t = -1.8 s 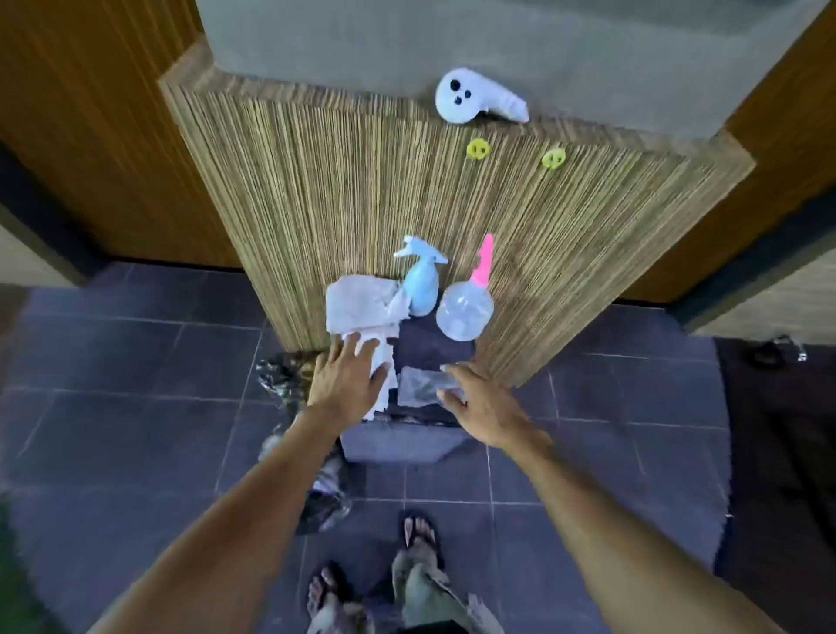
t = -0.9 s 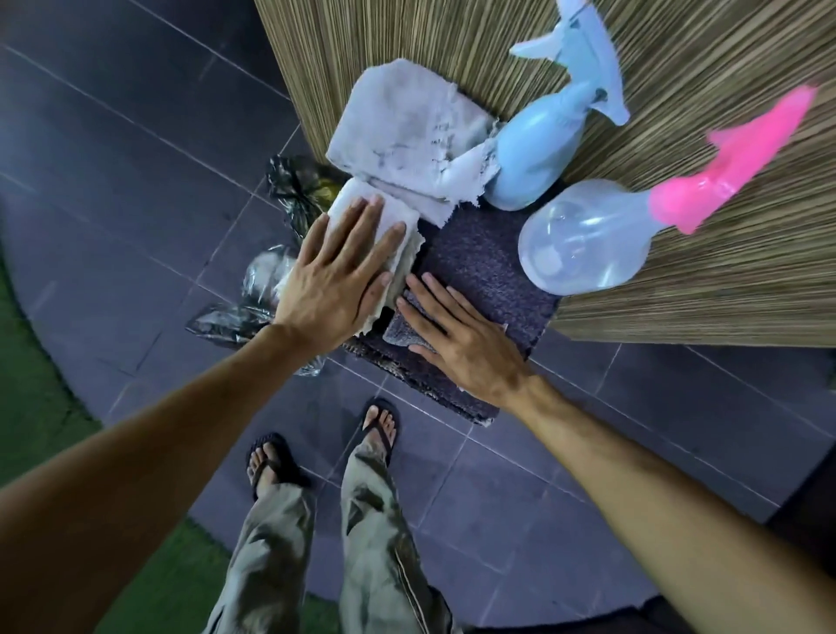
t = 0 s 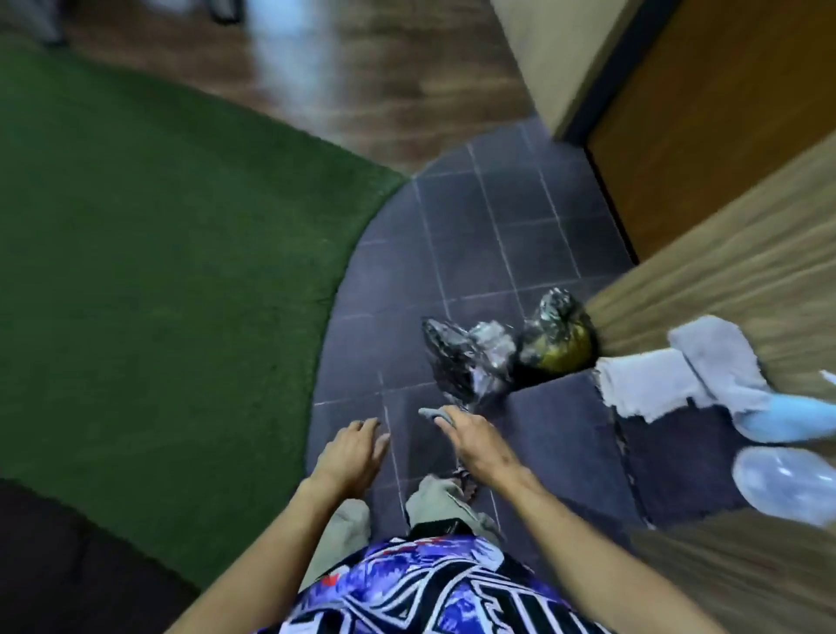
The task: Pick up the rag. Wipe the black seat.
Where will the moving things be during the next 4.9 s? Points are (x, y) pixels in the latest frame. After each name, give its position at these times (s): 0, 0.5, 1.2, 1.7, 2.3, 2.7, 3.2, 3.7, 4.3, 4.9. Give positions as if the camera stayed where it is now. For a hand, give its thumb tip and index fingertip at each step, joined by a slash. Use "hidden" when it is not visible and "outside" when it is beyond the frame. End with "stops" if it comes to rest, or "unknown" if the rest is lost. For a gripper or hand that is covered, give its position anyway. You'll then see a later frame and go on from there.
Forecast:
small grey folded rag: (439, 417) (23, 453) outside outside outside outside hidden hidden hidden outside
left hand: (385, 436)/(374, 422) (7, 512)/(26, 512) outside outside outside outside unknown
right hand: (436, 417)/(436, 417) (8, 457)/(30, 457) outside outside outside outside unknown

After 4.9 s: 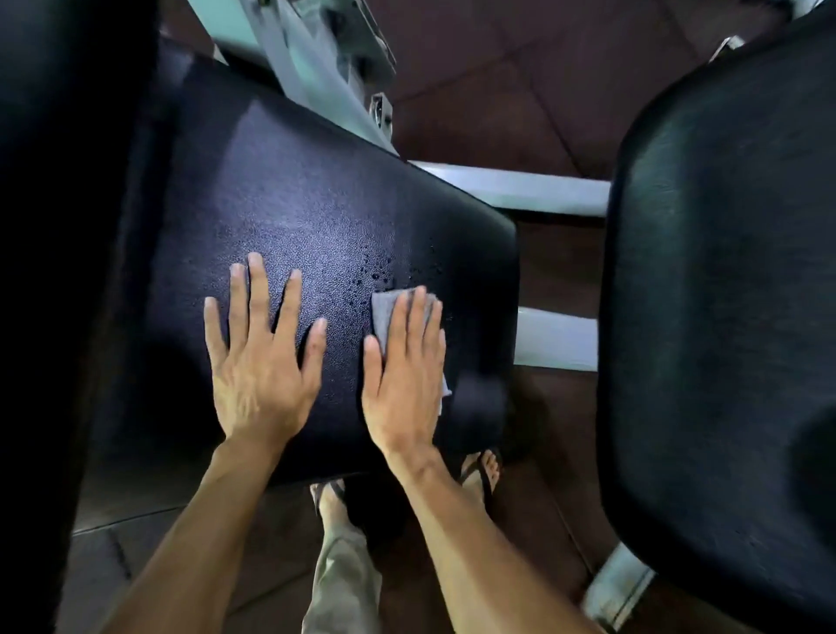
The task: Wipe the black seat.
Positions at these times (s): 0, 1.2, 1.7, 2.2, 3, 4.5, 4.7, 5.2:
small grey folded rag: (402, 337) (434, 382) (400, 377) (373, 328) (284, 310) (385, 374) (375, 384) (473, 348)
left hand: (314, 325)/(286, 275) (317, 322)/(292, 273) (314, 321)/(291, 274) (309, 321)/(288, 274) (309, 311)/(287, 259) (409, 394)/(414, 342) (344, 314)/(336, 263) (328, 305)/(314, 254)
right hand: (375, 335)/(409, 296) (426, 394)/(438, 350) (385, 405)/(393, 354) (356, 331)/(370, 283) (455, 338)/(475, 302) (458, 340)/(474, 302) (441, 342)/(463, 305) (484, 340)/(513, 324)

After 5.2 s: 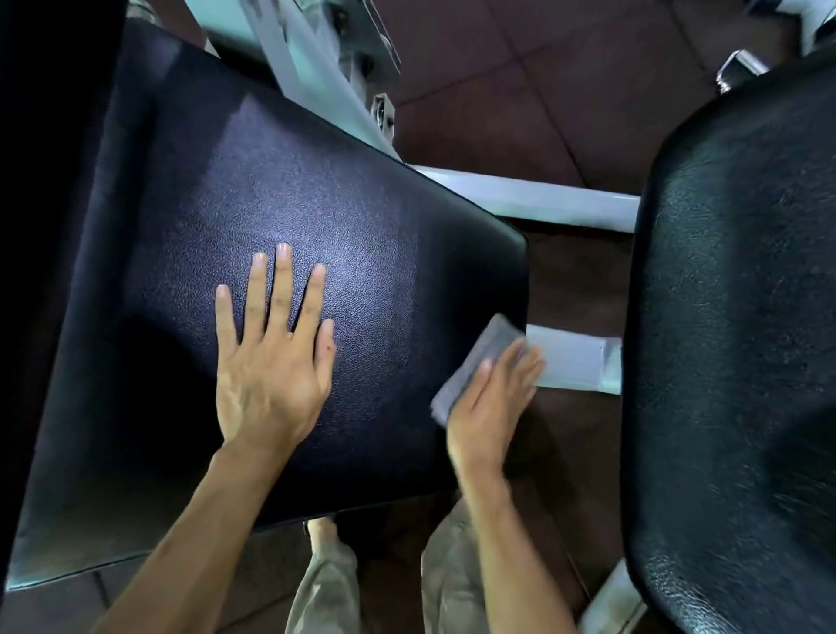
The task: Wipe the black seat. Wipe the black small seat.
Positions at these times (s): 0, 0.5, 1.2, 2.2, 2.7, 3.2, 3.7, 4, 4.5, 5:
small grey folded rag: (478, 371) (495, 342) (413, 369) outside hidden hidden outside outside outside outside
left hand: (322, 324)/(308, 267) (322, 323)/(309, 266) (320, 324)/(307, 268) outside outside outside outside outside outside outside
right hand: (491, 362)/(521, 345) (486, 333)/(530, 311) (417, 373)/(429, 325) outside outside unknown

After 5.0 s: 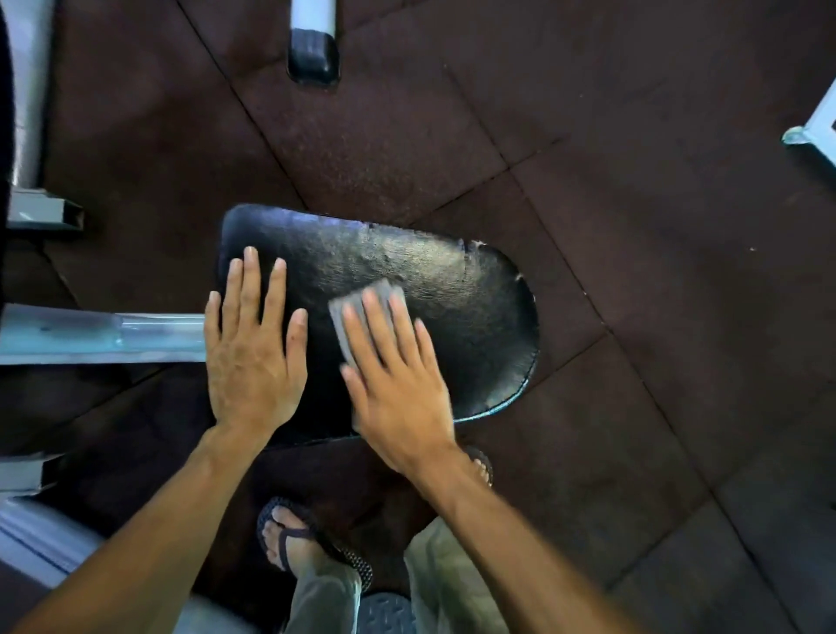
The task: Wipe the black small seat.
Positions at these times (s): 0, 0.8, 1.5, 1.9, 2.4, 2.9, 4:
small grey folded rag: (371, 342) (437, 265) (376, 322) (357, 343) (330, 356) (306, 367) (485, 321)
left hand: (295, 312)/(270, 264) (298, 311)/(270, 264) (295, 305)/(271, 265) (379, 347)/(371, 294) (349, 367)/(352, 312) (324, 372)/(327, 315) (318, 313)/(297, 264)
right hand: (355, 365)/(359, 309) (410, 268)/(436, 222) (369, 326)/(379, 271) (460, 319)/(475, 272) (459, 320)/(475, 273) (459, 321)/(476, 273) (466, 308)/(500, 264)

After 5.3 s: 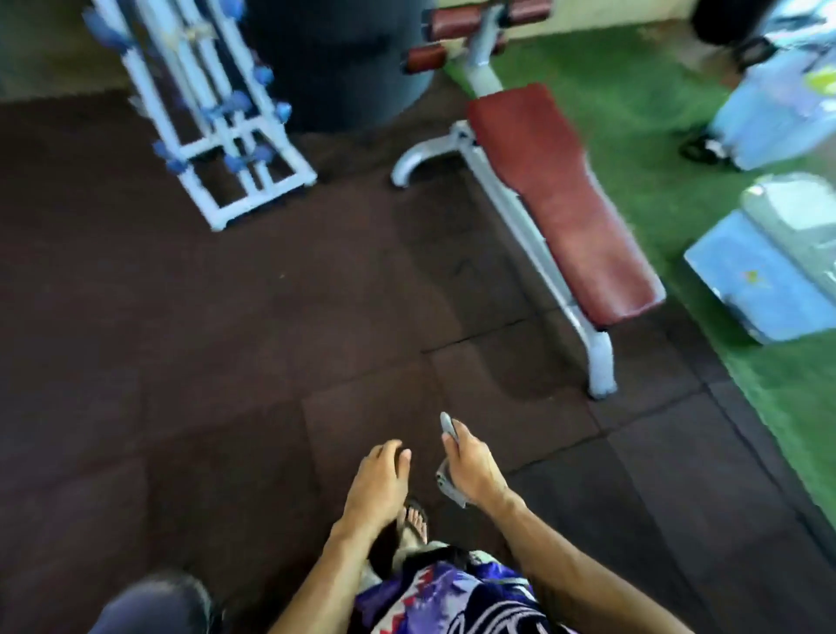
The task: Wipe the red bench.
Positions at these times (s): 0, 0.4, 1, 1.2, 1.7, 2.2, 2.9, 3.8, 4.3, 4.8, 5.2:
small grey folded rag: (449, 455) (529, 336) (592, 257) (608, 261) (614, 255) (608, 249) (619, 288) (599, 239) (577, 227) (577, 209) (569, 212)
left hand: (404, 453)/(399, 445) (496, 314)/(491, 313) (586, 199)/(579, 206) (600, 210)/(598, 212) (597, 225)/(609, 214) (598, 226)/(610, 214) (597, 226)/(610, 213) (599, 222)/(608, 215) (580, 233)/(596, 226) (581, 216)/(596, 208) (569, 218)/(585, 213)
right hand: (446, 437)/(448, 426) (538, 322)/(534, 321) (602, 249)/(606, 250) (615, 253)/(624, 257) (606, 246)/(626, 252) (602, 243)/(620, 241) (617, 282)/(633, 281) (601, 235)/(614, 231) (615, 270)/(634, 274) (609, 265)/(628, 268) (602, 250)/(623, 256)

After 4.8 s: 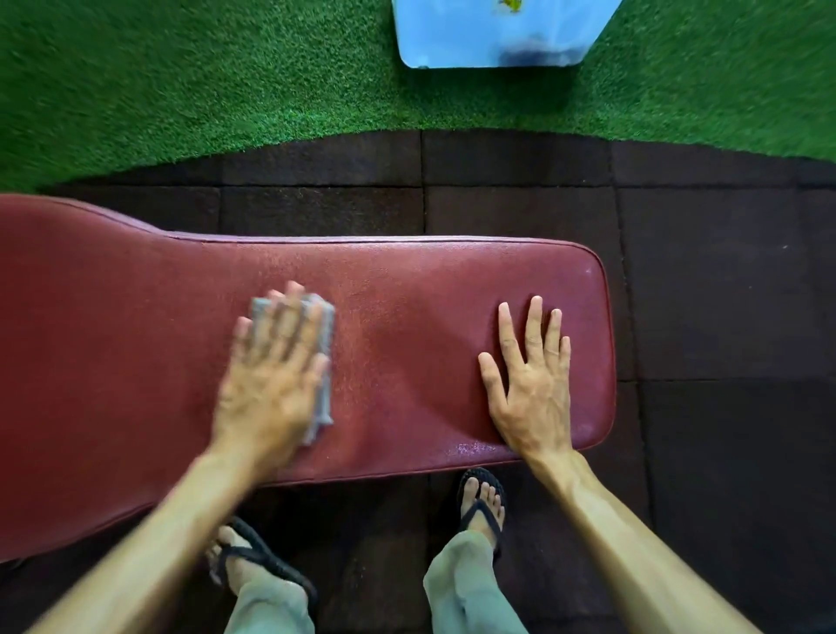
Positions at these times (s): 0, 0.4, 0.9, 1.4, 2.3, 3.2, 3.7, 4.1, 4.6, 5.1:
small grey folded rag: (293, 363) (296, 405) (167, 395) (80, 376) outside outside outside (108, 328) (238, 338) (285, 345)
left hand: (318, 359)/(311, 303) (318, 411)/(319, 353) (191, 391)/(190, 332) (111, 369)/(99, 305) outside outside outside (132, 336)/(123, 274) (261, 345)/(252, 287) (319, 341)/(305, 284)
right hand: (485, 356)/(506, 307) (441, 352)/(473, 303) (336, 340)/(363, 292) (265, 355)/(300, 300) (124, 342)/(159, 290) (6, 349)/(50, 291) (87, 379)/(131, 321) (186, 385)/(221, 326) (303, 368)/(323, 311) (371, 363)/(397, 310)

